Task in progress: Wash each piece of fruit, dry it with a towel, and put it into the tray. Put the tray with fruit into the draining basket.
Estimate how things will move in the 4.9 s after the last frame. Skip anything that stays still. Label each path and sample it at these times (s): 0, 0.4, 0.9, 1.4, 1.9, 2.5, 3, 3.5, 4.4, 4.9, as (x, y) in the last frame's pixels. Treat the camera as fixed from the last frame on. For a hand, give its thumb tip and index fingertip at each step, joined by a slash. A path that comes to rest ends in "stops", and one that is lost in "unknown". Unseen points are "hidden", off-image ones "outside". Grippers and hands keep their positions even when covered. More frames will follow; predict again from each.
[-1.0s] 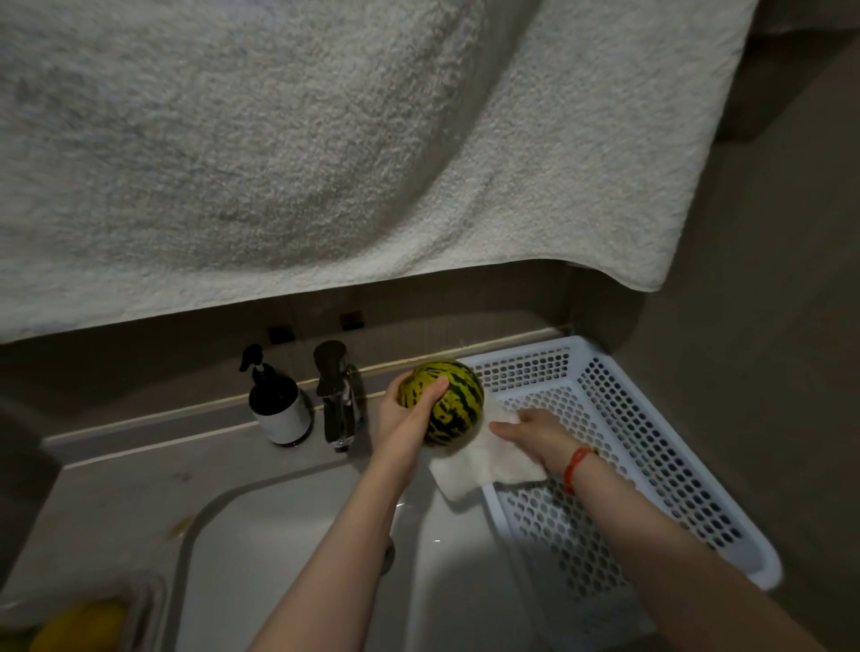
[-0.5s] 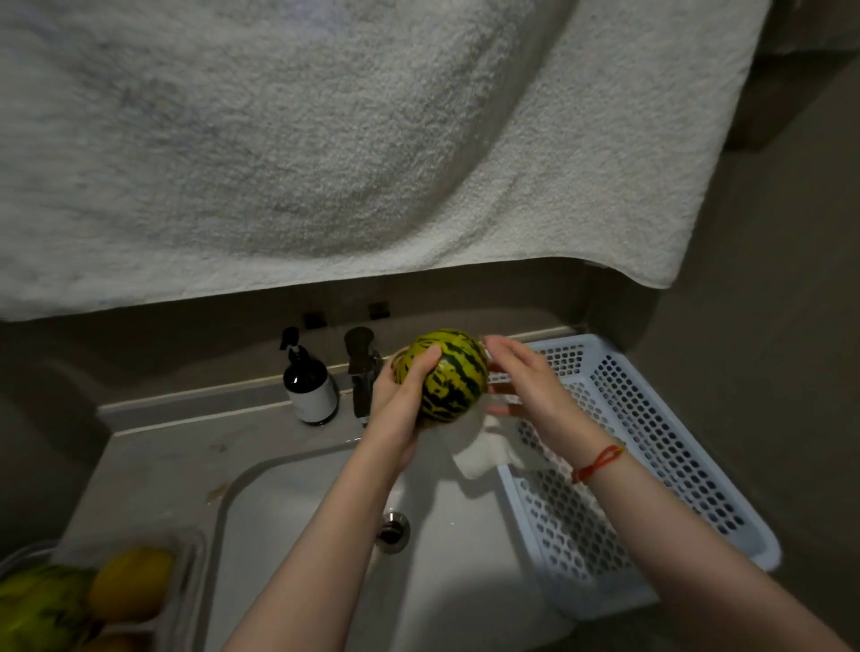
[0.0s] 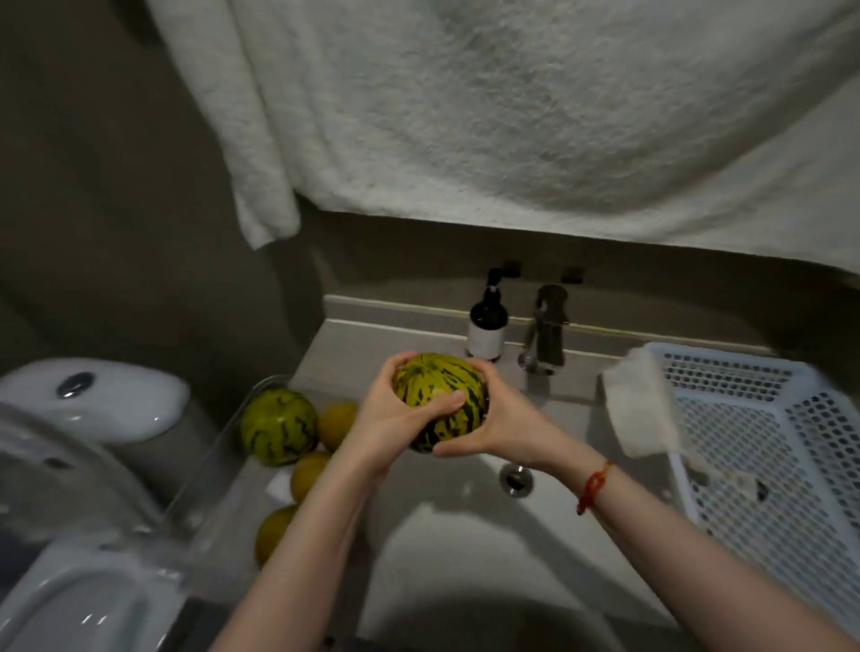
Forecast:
green and yellow striped melon: (439, 399) (239, 451) (222, 494) (235, 496) (233, 511) (230, 493) (349, 349) (647, 332) (816, 414) (803, 428)
clear plastic fruit tray: (269, 484) (269, 484) (269, 484) (269, 484) (261, 493) (271, 486) (405, 382) (661, 397) (792, 479) (785, 487)
left hand: (458, 400)/(427, 357) (264, 458)/(210, 409) (249, 505)/(192, 467) (255, 513)/(200, 464) (182, 556)/(206, 592) (171, 550)/(184, 559) (296, 350)/(301, 373) (584, 299)/(571, 314) (783, 364)/(775, 369) (755, 383)/(759, 388)
right hand: (431, 454)/(450, 361) (235, 507)/(251, 400) (227, 545)/(244, 445) (234, 550)/(254, 448) (314, 373)/(309, 375) (342, 392)/(360, 406) (511, 336)/(516, 362) (850, 465)/(836, 510) (780, 549)/(764, 555) (779, 552)/(776, 538)

